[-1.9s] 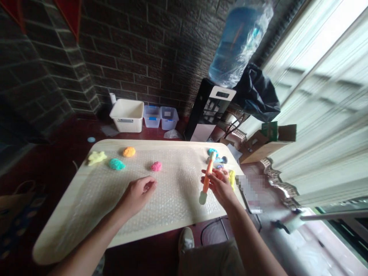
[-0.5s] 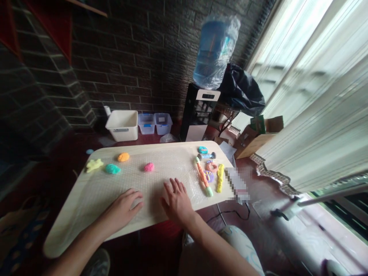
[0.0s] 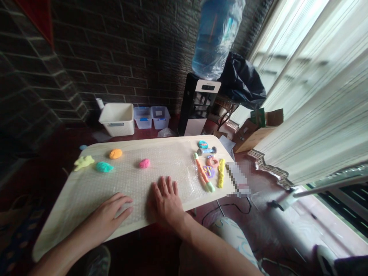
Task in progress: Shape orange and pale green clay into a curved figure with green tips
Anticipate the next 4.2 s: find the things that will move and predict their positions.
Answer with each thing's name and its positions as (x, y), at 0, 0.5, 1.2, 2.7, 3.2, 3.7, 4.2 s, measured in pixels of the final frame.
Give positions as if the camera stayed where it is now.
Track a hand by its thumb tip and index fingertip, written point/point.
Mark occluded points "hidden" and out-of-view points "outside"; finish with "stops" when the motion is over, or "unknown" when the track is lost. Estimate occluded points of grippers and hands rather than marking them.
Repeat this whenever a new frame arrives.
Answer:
orange clay roll with pale green tips: (203, 172) (201, 171) (188, 167) (142, 179) (143, 179) (144, 186) (144, 179)
left hand: (133, 206)/(134, 204) (132, 206)/(133, 203) (138, 198)/(140, 198) (143, 176)/(147, 175) (141, 175)/(147, 175) (141, 176)/(146, 179) (137, 173)/(142, 174)
right hand: (151, 204)/(154, 183) (198, 175)/(201, 176) (191, 173)/(191, 180) (147, 186)/(145, 192) (146, 187)/(147, 192) (149, 191)/(148, 189) (163, 180)/(156, 173)

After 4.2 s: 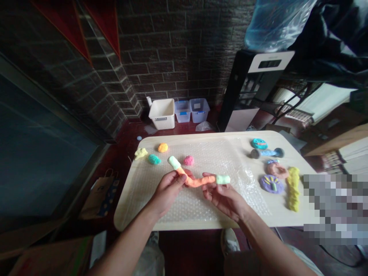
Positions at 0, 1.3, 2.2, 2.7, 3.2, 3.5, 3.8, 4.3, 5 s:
orange clay roll with pale green tips: (194, 183) (200, 200) (200, 199) (201, 189) (202, 191) (201, 188) (203, 195) (199, 194) (198, 193)
left hand: (187, 174)/(191, 175) (199, 189)/(200, 193) (199, 189)/(200, 192) (189, 175)/(193, 176) (192, 177)/(196, 170) (187, 176)/(193, 163) (181, 167)/(190, 177) (192, 174)/(197, 186) (194, 176)/(195, 185)
right hand: (216, 188)/(206, 177) (205, 185)/(202, 194) (205, 186)/(202, 195) (214, 176)/(207, 178) (214, 176)/(207, 174) (227, 165)/(210, 166) (232, 161)/(216, 175) (211, 169)/(203, 185) (207, 175)/(204, 187)

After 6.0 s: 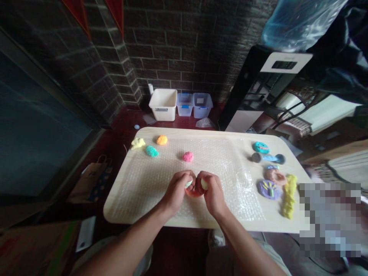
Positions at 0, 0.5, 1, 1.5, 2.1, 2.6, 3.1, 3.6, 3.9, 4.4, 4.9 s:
orange clay roll with pale green tips: (194, 194) (204, 184) (198, 176) (197, 179) (197, 175) stops
left hand: (193, 179)/(190, 188) (197, 174)/(198, 173) (194, 166)/(197, 162) (193, 168)/(196, 164) (194, 164)/(196, 158) (193, 166)/(195, 165) (192, 167)/(196, 161) (189, 165)/(193, 164) (193, 169)/(196, 165) (197, 173)/(196, 170) (198, 174)/(198, 171)
right hand: (201, 177)/(200, 190) (229, 158)/(218, 169) (207, 166)/(203, 167) (201, 170)/(199, 177) (202, 170)/(197, 170) (198, 172)/(194, 179) (201, 170)/(195, 178) (197, 182)/(196, 169) (198, 180)/(195, 176) stops

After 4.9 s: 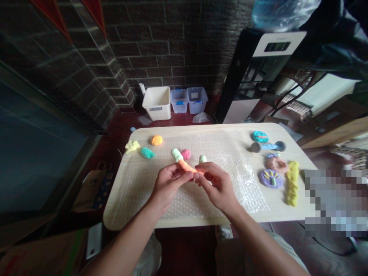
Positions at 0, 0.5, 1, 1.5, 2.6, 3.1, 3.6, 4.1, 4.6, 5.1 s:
orange clay roll with pale green tips: (193, 170) (192, 168) (191, 168) (195, 171) (194, 171) (191, 171) (196, 170) (197, 177) (197, 187) (196, 180)
left hand: (195, 172)/(195, 168) (192, 170)/(191, 163) (189, 167)/(188, 163) (196, 173)/(192, 167) (195, 175)/(187, 167) (197, 175)/(186, 169) (184, 162)/(188, 159) (183, 163)/(188, 159) (188, 169)/(193, 177) (183, 165)/(189, 163)
right hand: (195, 176)/(194, 173) (197, 177)/(194, 168) (199, 176)/(198, 165) (203, 167)/(199, 171) (203, 166)/(201, 174) (202, 168)/(199, 173) (210, 162)/(203, 160) (214, 166)/(204, 167) (208, 168)/(196, 174) (212, 162)/(198, 166)

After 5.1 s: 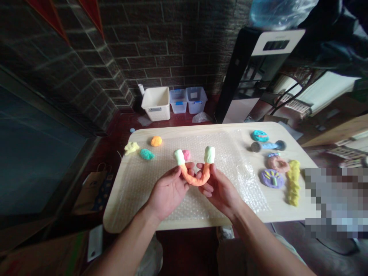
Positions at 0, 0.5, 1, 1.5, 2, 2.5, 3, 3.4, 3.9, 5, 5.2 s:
orange clay roll with pale green tips: (196, 182) (194, 189) (191, 192) (194, 197) (194, 197) (194, 196) (193, 194) (193, 204) (193, 196) (193, 221) (194, 219)
left hand: (183, 166)/(189, 164) (172, 158)/(183, 179) (176, 166)/(179, 180) (190, 174)/(188, 193) (190, 175)/(188, 192) (191, 175)/(189, 191) (184, 166)/(189, 184) (188, 173)/(189, 191) (187, 170)/(187, 183) (185, 176)/(184, 194) (178, 165)/(189, 176)
right hand: (212, 164)/(198, 167) (218, 160)/(201, 183) (217, 162)/(202, 181) (204, 173)/(203, 191) (200, 173)/(200, 191) (199, 174)/(199, 192) (205, 167)/(199, 183) (198, 175)/(197, 193) (195, 171)/(195, 187) (194, 177)/(194, 196) (201, 169)/(203, 188)

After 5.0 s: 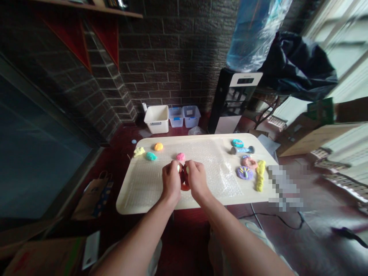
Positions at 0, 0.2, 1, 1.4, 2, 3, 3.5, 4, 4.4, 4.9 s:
orange clay roll with pale green tips: (185, 188) (185, 186) (198, 181) (200, 181) (199, 181) (195, 168) (189, 160) stops
left hand: (180, 162)/(179, 172) (176, 154)/(182, 162) (197, 168)/(196, 167) (199, 169)/(197, 168) (197, 169)/(196, 169) (190, 161)/(191, 161) (185, 157)/(187, 156) (189, 159)/(189, 156) (190, 159)/(190, 156) (186, 156)/(187, 154)
right hand: (185, 162)/(185, 173) (190, 157)/(190, 168) (208, 150)/(206, 159) (209, 150)/(207, 159) (208, 151)/(207, 159) (214, 150)/(214, 150) (189, 165)/(185, 158) (191, 165)/(187, 161) (192, 165)/(188, 161) (198, 154)/(195, 154)

